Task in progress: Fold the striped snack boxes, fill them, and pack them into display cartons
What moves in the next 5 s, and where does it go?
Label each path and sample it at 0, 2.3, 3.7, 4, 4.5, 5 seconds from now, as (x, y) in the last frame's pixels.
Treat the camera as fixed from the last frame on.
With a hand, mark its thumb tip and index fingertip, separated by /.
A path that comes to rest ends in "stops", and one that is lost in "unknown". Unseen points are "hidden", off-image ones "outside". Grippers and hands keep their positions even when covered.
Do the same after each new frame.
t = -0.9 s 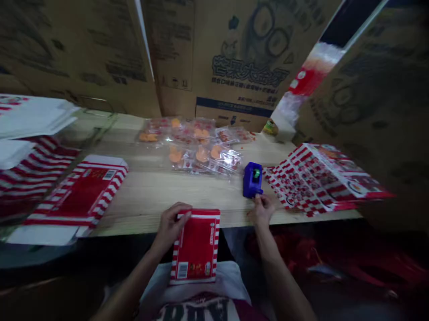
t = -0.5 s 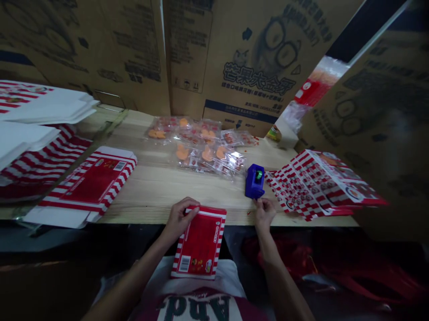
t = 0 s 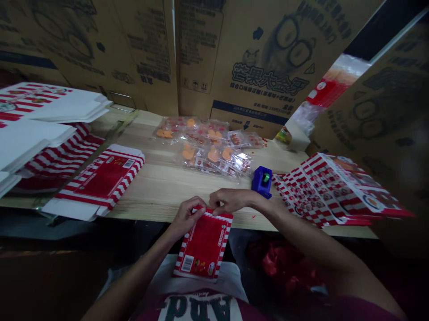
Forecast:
red striped snack box: (204, 243) (363, 165) stops
red striped snack box: (102, 179) hidden (201, 223) (202, 228) (202, 227) (202, 232)
right hand: (213, 214)/(219, 213) (258, 173)/(255, 162) (218, 202)/(221, 188) (221, 197)/(219, 195) (221, 196)/(219, 197) (219, 203)/(218, 201)

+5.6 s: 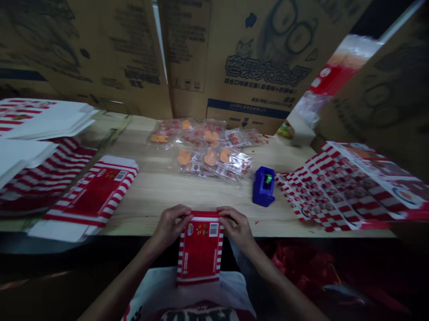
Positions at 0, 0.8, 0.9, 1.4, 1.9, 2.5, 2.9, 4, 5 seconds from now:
red striped snack box: (200, 247) (196, 236) (190, 233) (167, 247) (169, 250) (176, 208) (177, 211) (171, 210) (178, 205)
clear snack packet with orange candy: (235, 160) (235, 160) (235, 160) (235, 160) (235, 160) (232, 160) (226, 164) (221, 203) hidden
left hand: (190, 216)/(191, 219) (184, 201)/(186, 198) (183, 196)/(185, 195) (194, 204)/(194, 206) (195, 212)/(194, 214) (146, 203)/(142, 201) (173, 236)/(187, 193) (182, 229)/(181, 193) (194, 216)/(178, 186)
right hand: (221, 218)/(220, 216) (270, 202)/(266, 204) (269, 204)/(265, 207) (209, 214)/(214, 219) (196, 225)/(199, 214) (228, 146)/(227, 148) (226, 145)/(225, 147) (212, 191)/(207, 186) (202, 206)/(216, 188)

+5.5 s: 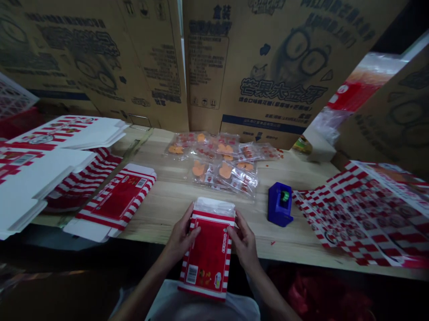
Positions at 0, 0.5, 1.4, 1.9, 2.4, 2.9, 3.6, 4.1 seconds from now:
red striped snack box: (208, 251) (211, 271) (205, 272) (206, 269) (206, 271) (214, 267) (213, 265) (212, 262)
left hand: (199, 225)/(195, 204) (202, 233)/(200, 238) (197, 231)/(198, 230) (196, 227)/(199, 228) (202, 239)/(206, 233) (207, 229)/(205, 232) (206, 229)/(206, 229) (209, 223)/(209, 224)
right hand: (230, 226)/(233, 210) (229, 236)/(228, 242) (221, 233)/(219, 231) (224, 228)/(225, 233) (226, 239)/(225, 242) (258, 223)/(260, 219) (290, 217)/(285, 216) (278, 224)/(275, 227)

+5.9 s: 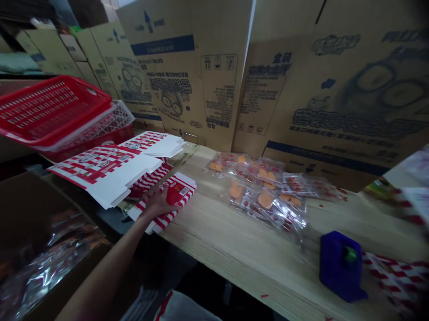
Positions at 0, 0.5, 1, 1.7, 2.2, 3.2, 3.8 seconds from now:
red striped snack box: (168, 198) (174, 198) (221, 202) (261, 268) (245, 292) (250, 294) (251, 299)
left hand: (182, 205)/(170, 185) (177, 196)/(171, 182) (219, 223)/(207, 187) (246, 249)/(242, 244) (236, 244)/(235, 224) (239, 245)/(238, 245) (239, 245)/(238, 252)

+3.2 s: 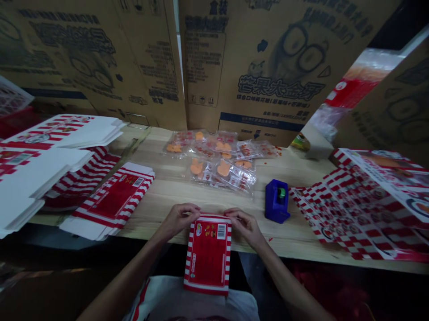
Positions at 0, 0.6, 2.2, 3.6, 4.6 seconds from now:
red striped snack box: (209, 252) (210, 255) (184, 249) (190, 224) (181, 217)
clear snack packet with orange candy: (235, 176) (235, 176) (235, 176) (233, 174) (232, 215)
left hand: (201, 216)/(200, 216) (201, 216)/(201, 222) (206, 206)/(204, 205) (176, 237)/(176, 206) (191, 234)/(191, 200)

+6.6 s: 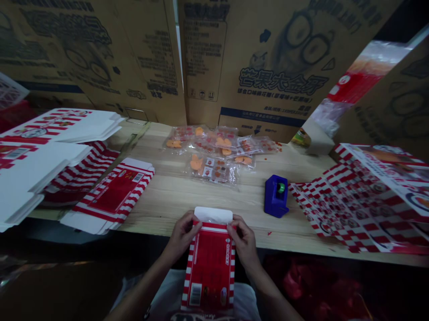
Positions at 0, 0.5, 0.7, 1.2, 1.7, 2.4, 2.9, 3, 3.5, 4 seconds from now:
red striped snack box: (210, 265) (209, 268) (208, 267) (210, 264) (209, 267) (212, 261) (213, 263) (213, 263) (218, 269) (221, 259)
left hand: (202, 225)/(199, 229) (200, 225)/(203, 221) (199, 225)/(201, 230) (202, 220)/(199, 225) (200, 228)/(204, 228) (204, 227)/(203, 225) (210, 223)/(207, 222) (212, 223)/(209, 222) (219, 227)/(216, 228) (216, 231)/(216, 229)
right hand: (228, 226)/(229, 232) (226, 229)/(223, 227) (224, 228)/(222, 230) (224, 221)/(228, 225) (226, 229)/(223, 230) (286, 200)/(283, 203) unknown

